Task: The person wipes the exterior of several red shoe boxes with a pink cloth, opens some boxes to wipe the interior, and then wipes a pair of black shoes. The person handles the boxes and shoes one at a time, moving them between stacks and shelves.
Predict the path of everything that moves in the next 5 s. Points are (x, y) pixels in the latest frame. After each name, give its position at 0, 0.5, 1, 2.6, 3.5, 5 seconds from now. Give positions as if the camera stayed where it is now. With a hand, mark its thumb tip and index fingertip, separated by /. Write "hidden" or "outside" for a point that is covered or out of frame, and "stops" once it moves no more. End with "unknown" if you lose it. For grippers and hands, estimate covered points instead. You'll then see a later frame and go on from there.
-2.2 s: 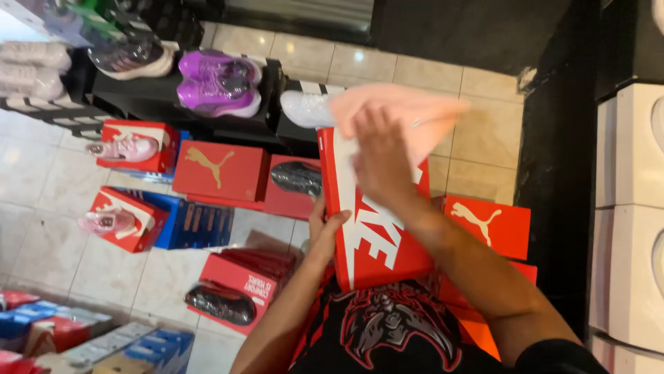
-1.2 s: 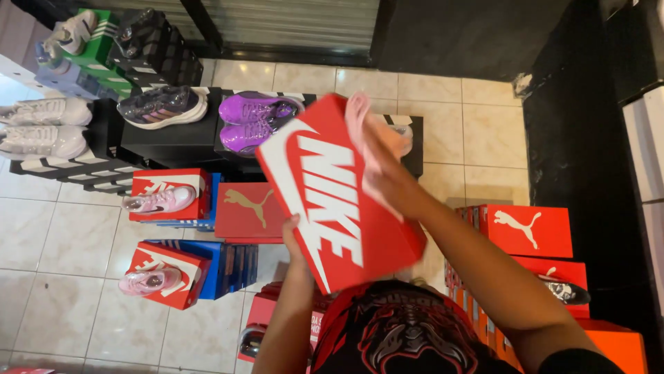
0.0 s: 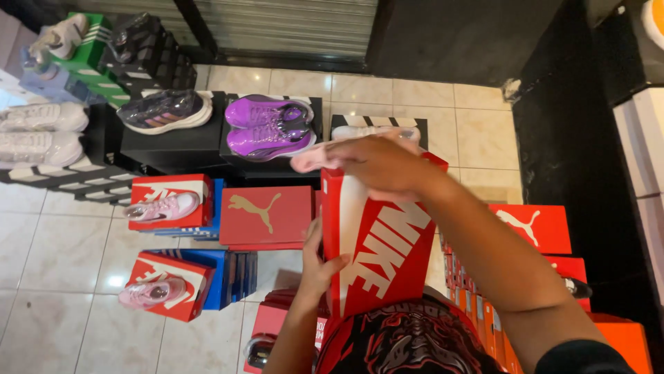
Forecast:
pink cloth: (348, 156) (374, 209) (411, 254) (448, 253) (431, 199) (477, 213)
red Nike shoe box: (379, 237) (379, 198) (427, 203) (540, 147) (477, 225) hidden
left hand: (353, 257)/(336, 211) (344, 225)/(336, 198) (360, 198)/(363, 183) (443, 252)/(448, 247) (553, 244)/(541, 226) (556, 280)/(576, 256)
right hand: (340, 166)/(316, 168) (370, 259)/(351, 241) (465, 218)/(456, 207) (584, 180)/(542, 168) (537, 213)/(495, 211) unknown

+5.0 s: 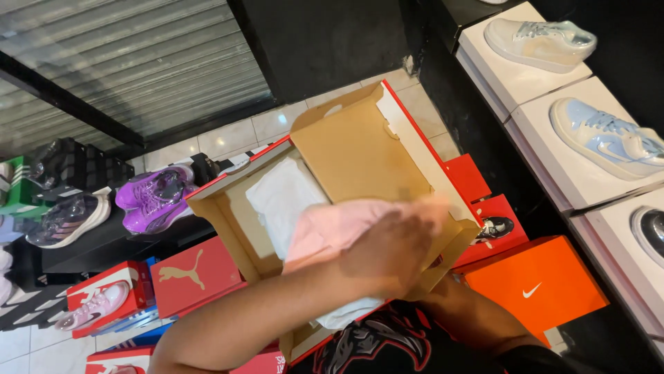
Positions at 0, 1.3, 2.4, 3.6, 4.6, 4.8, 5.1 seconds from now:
pink cloth: (348, 226) (283, 346) (335, 317) (364, 259) (385, 270) (401, 264) (401, 270)
red Nike shoe box: hidden (365, 216) (398, 245) (453, 224) (419, 213) (439, 213) (447, 226)
black and white sneaker: (493, 228) (493, 228) (493, 228) hidden (507, 225) (503, 229) (460, 222)
left hand: (421, 259)/(431, 229) (259, 283)/(263, 266) (356, 266)/(356, 253) (379, 217)/(374, 221) (393, 226)/(380, 229) (412, 227)/(403, 226) (420, 237)/(411, 236)

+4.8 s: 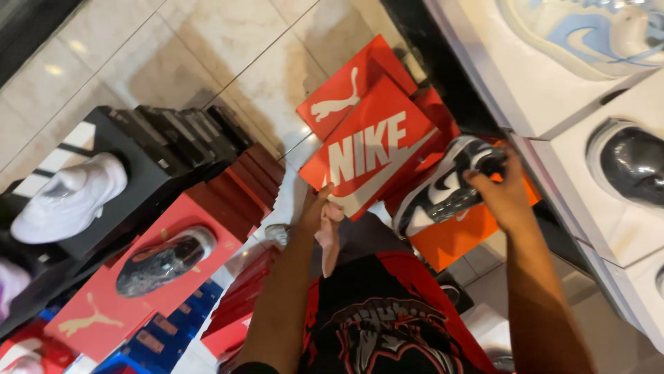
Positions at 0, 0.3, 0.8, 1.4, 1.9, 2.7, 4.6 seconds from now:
pink cloth: (329, 235) (333, 232) (333, 235) (239, 305) (280, 270) (236, 261) (208, 260)
red Nike shoe box: (368, 149) (381, 156) (414, 163) stops
black and white sneaker: (449, 187) (393, 191) (399, 172) (425, 177) stops
black plastic-wrapped sneaker: (166, 262) (166, 262) (166, 262) (166, 262) (222, 267) (157, 286) (92, 327)
red Puma shoe box with gold logo: (168, 260) (168, 260) (168, 260) (168, 260) (168, 260) (168, 260) (210, 253)
left hand: (334, 183)/(326, 172) (349, 185)/(341, 175) (344, 200)/(344, 198) (195, 319)/(206, 293) (216, 302)/(177, 283) (176, 308)/(136, 316) (189, 293)/(189, 288)
right hand: (468, 166)/(499, 141) (402, 176)/(435, 149) (402, 156)/(446, 130) (246, 302)/(244, 293) (272, 273)/(267, 248) (240, 271)/(233, 251) (214, 270)/(195, 272)

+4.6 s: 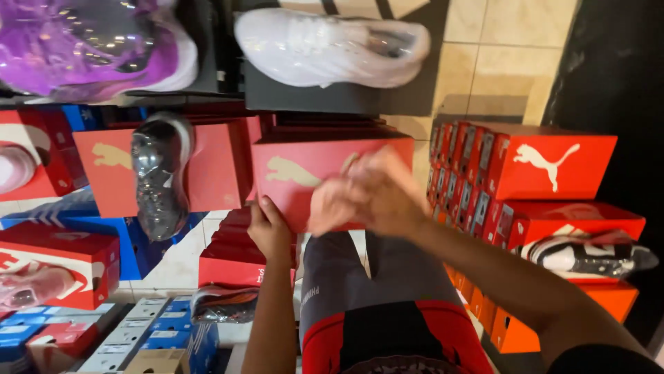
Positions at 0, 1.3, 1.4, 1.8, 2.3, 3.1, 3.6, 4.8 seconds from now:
pink cloth: (358, 192) (299, 235) (290, 239) (431, 189) (299, 130) (252, 133) (292, 171) outside
red Puma shoe box with gold logo: (332, 182) (325, 161) (332, 157) (332, 164) (323, 172) (322, 180) (319, 166) outside
left hand: (265, 202)/(259, 195) (258, 172)/(251, 173) (265, 171)/(258, 166) (278, 178)/(269, 163) (269, 185)/(260, 165) (274, 181)/(249, 165) (271, 182)/(223, 190) (508, 162)/(471, 124)
right hand: (350, 207)/(335, 194) (324, 208)/(312, 211) (298, 205)/(294, 213) (383, 229)/(381, 222) (301, 149)/(297, 132) (263, 141)/(263, 132) (293, 181)/(276, 173) (637, 198)/(631, 180)

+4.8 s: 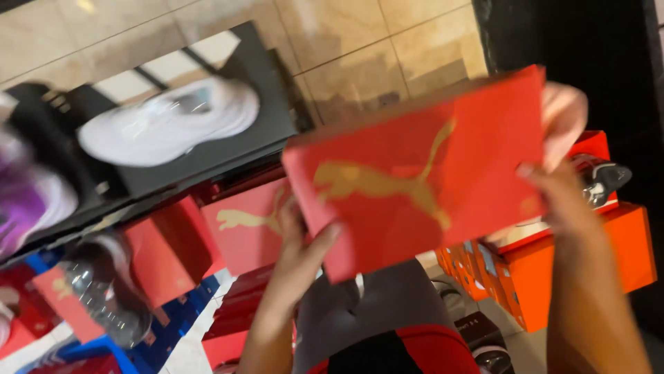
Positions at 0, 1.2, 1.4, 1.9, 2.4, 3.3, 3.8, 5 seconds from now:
pink cloth: (561, 119) (392, 33) (387, 35) (379, 40) (383, 44) (267, 219) (268, 193) (312, 187)
red Puma shoe box with gold logo: (415, 175) (338, 47) (335, 50) (335, 62) (339, 99) stops
red Puma shoe box with gold logo: (249, 226) (249, 226) (249, 226) (249, 226) (249, 226) (249, 214) (263, 215) (285, 216)
left hand: (333, 224)/(306, 190) (335, 107)/(326, 106) (337, 109)/(326, 105) (347, 116)/(333, 109) (322, 109)/(322, 109) (214, 234)/(208, 230) (226, 234)/(225, 227) (221, 243)/(218, 241)
right hand: (516, 170)/(511, 148) (382, 38)/(390, 38) (382, 38)/(388, 38) (374, 42)/(376, 43) (379, 25)/(382, 28) (260, 249)/(250, 204) (254, 202)/(250, 174) (297, 207)/(302, 171)

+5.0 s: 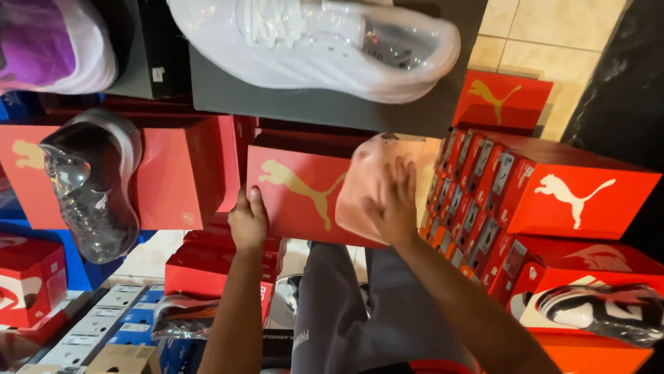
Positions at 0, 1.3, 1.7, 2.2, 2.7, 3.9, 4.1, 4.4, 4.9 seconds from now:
pink cloth: (384, 187) (308, 252) (262, 209) (264, 226) (269, 260) (316, 161) (401, 182) (361, 233) (233, 271)
red Puma shoe box with gold logo: (332, 195) (322, 179) (315, 188) (327, 181) (315, 211) (327, 170) (332, 170) (324, 187) (327, 195)
left hand: (254, 189)/(246, 183) (284, 268)/(274, 234) (232, 184)/(238, 179) (238, 193)/(253, 207) (235, 250)/(244, 240) (290, 153)/(302, 133) (432, 190)/(438, 169) (350, 255)/(353, 243) (269, 237)/(245, 217)
right hand: (357, 198)/(382, 166) (314, 272)/(308, 260) (340, 215)/(339, 176) (342, 207)/(343, 169) (350, 256)/(343, 205) (455, 197)/(415, 146) (453, 198)/(421, 145) (436, 245)/(409, 182) (358, 262)/(351, 228)

